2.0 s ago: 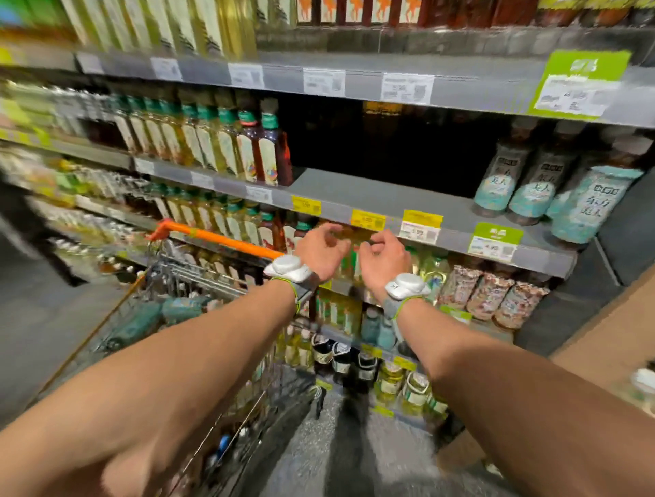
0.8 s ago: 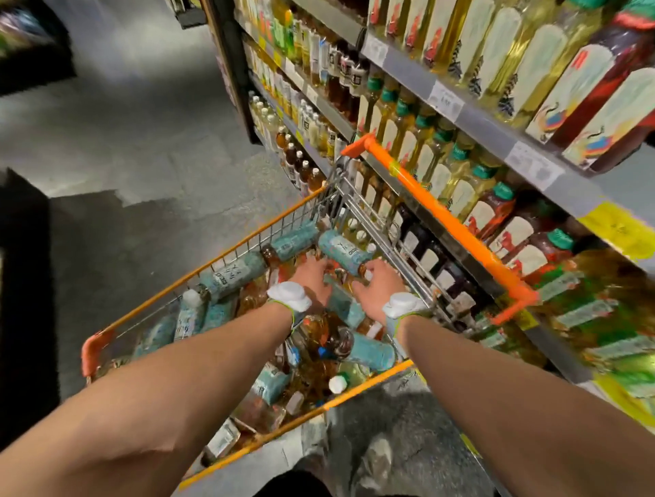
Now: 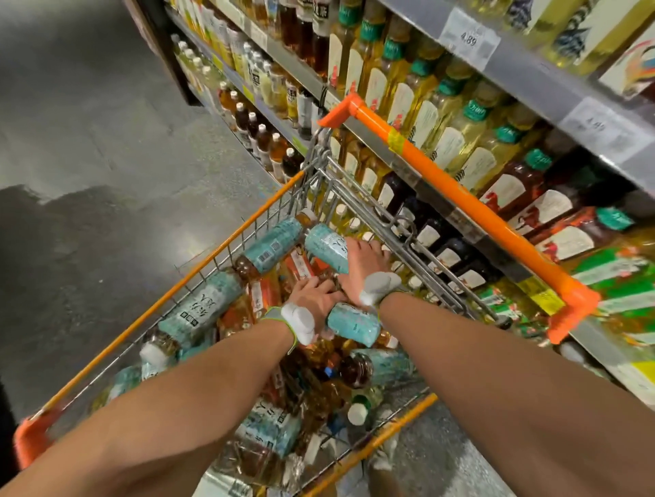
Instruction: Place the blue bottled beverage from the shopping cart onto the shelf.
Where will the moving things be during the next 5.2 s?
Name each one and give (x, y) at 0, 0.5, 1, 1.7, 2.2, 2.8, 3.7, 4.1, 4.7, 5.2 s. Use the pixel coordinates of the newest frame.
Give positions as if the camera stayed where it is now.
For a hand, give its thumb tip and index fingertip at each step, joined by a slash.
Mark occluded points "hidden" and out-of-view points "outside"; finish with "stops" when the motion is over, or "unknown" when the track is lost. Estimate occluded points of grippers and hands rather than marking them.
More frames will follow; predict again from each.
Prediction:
blue-label tea bottle: (331, 248) (419, 224) outside outside hidden hidden hidden hidden hidden hidden
blue-label tea bottle: (353, 323) (395, 288) outside outside outside hidden hidden hidden hidden hidden
left hand: (330, 334)/(342, 296) (371, 306)/(385, 252) outside outside unknown
right hand: (337, 274)/(349, 243) (415, 261)/(449, 216) outside outside unknown

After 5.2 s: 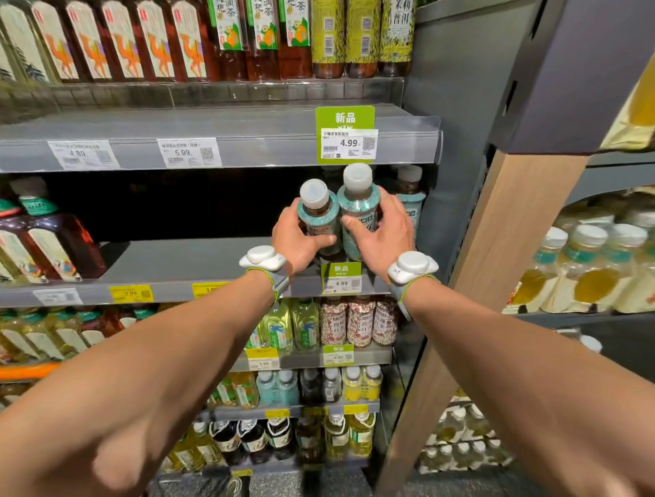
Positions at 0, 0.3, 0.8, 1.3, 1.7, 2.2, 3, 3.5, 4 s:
blue-label tea bottle: (358, 212) (366, 216) (371, 214) (369, 217) (370, 214) (370, 213) (371, 218) stops
blue-label tea bottle: (318, 216) (326, 217) (333, 216) stops
left hand: (335, 240)/(315, 206) (342, 236)/(319, 209) (347, 236)/(320, 216) (345, 240)/(321, 220) (347, 239)/(323, 220) (343, 227)/(324, 219) (343, 226)/(311, 210) (268, 278)/(265, 268) outside
right hand: (346, 218)/(365, 191) (351, 222)/(378, 203) (358, 212)/(393, 205) (365, 229)/(401, 229) (355, 216)/(389, 213) (355, 219)/(390, 215) (364, 223)/(385, 229) (298, 260)/(312, 261) (4, 384)/(52, 371)

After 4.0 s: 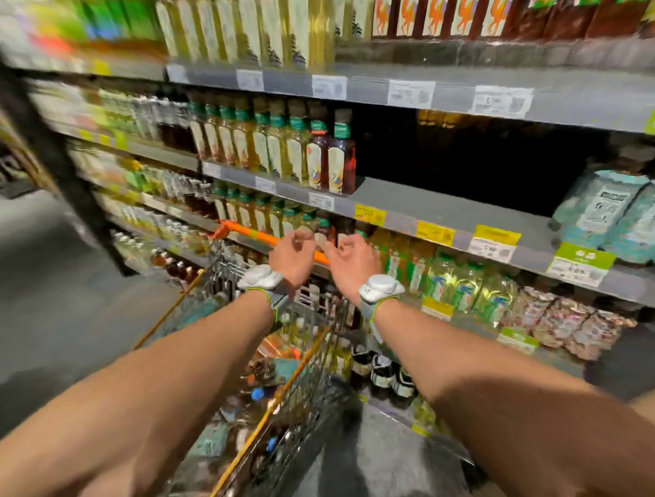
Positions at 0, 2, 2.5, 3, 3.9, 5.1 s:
blue-label tea bottle: hidden hidden (258, 321) (312, 300) (568, 385) (552, 281)
blue-label tea bottle: hidden hidden (216, 348) (282, 296) (517, 354) (494, 266)
right hand: (326, 238)/(340, 243) (261, 384)/(253, 368) (236, 310)/(240, 303) (297, 276)/(313, 270) (552, 337)/(582, 349) (541, 271)/(535, 271)

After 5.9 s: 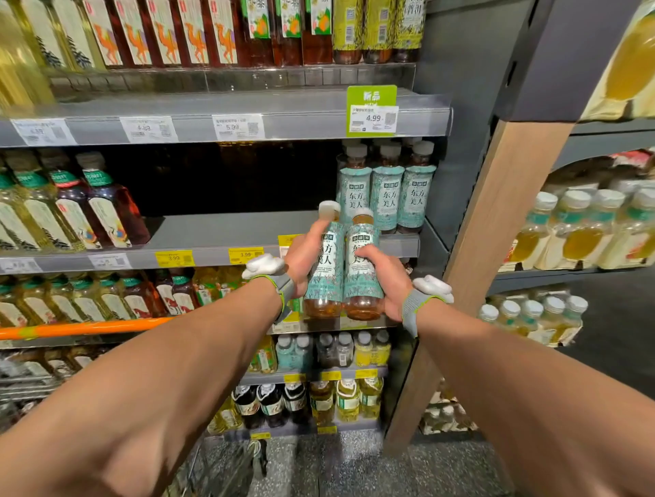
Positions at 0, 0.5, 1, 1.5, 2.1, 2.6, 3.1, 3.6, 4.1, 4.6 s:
blue-label tea bottle: (362, 266) (390, 227) (400, 201) (394, 194) (394, 190) (384, 186) (384, 188) (385, 177) stops
blue-label tea bottle: (325, 262) (358, 216) (353, 196) (347, 193) (346, 196) (344, 194) (342, 195) (352, 209) (410, 190) (423, 182)
left hand: (336, 214)/(340, 243) (368, 205)/(357, 198) (368, 188)/(349, 172) (363, 185)/(346, 170) (361, 188)/(344, 172) (360, 187)/(344, 174) (357, 186)/(341, 174) (372, 183)/(352, 190) (393, 176)/(392, 161) (375, 196)/(389, 162)
right hand: (348, 247)/(352, 253) (377, 224)/(395, 211) (385, 209)/(412, 190) (384, 200)/(409, 177) (383, 200)/(404, 187) (373, 195)/(397, 184) (373, 199)/(399, 187) (371, 199)/(369, 201) (393, 202)/(427, 181) (410, 195)/(441, 181)

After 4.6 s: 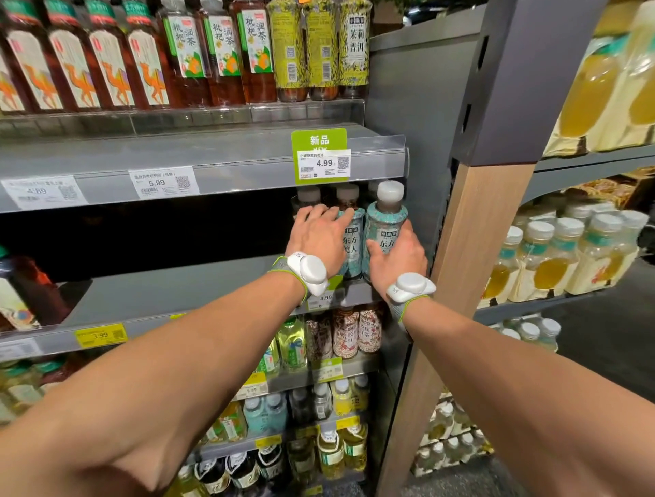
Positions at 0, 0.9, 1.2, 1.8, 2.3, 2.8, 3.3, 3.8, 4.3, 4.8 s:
left hand: (335, 244)/(347, 205) (355, 212)/(353, 206) (378, 207)/(378, 184) (359, 222)/(371, 191) (354, 231)/(365, 224) (260, 331)/(263, 327) outside outside outside outside
right hand: (373, 240)/(403, 221) (370, 241)/(398, 230) (375, 240)/(399, 226) (390, 242)/(397, 205) (376, 245)/(383, 225) (290, 325)/(294, 316) outside outside outside outside

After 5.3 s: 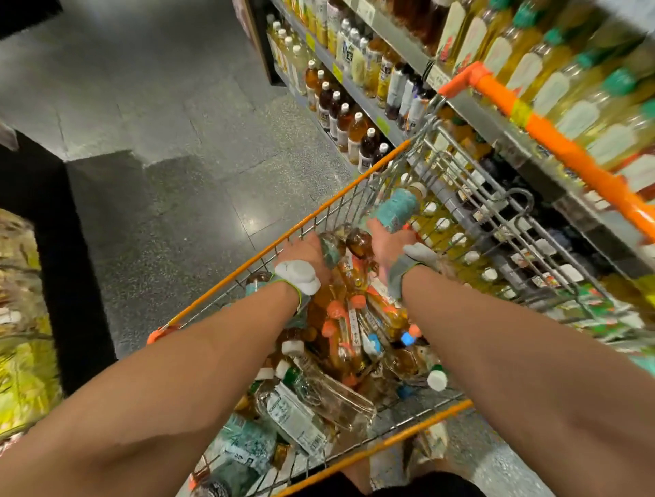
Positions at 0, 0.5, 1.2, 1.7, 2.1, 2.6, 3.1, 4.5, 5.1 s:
blue-label tea bottle: (391, 215) (555, 277) outside hidden hidden hidden hidden hidden hidden
blue-label tea bottle: (325, 249) (483, 261) outside hidden hidden hidden hidden hidden hidden
left hand: (327, 270)/(311, 241) (500, 293)/(464, 269) outside unknown
right hand: (370, 220)/(387, 239) (529, 288)/(523, 296) outside unknown

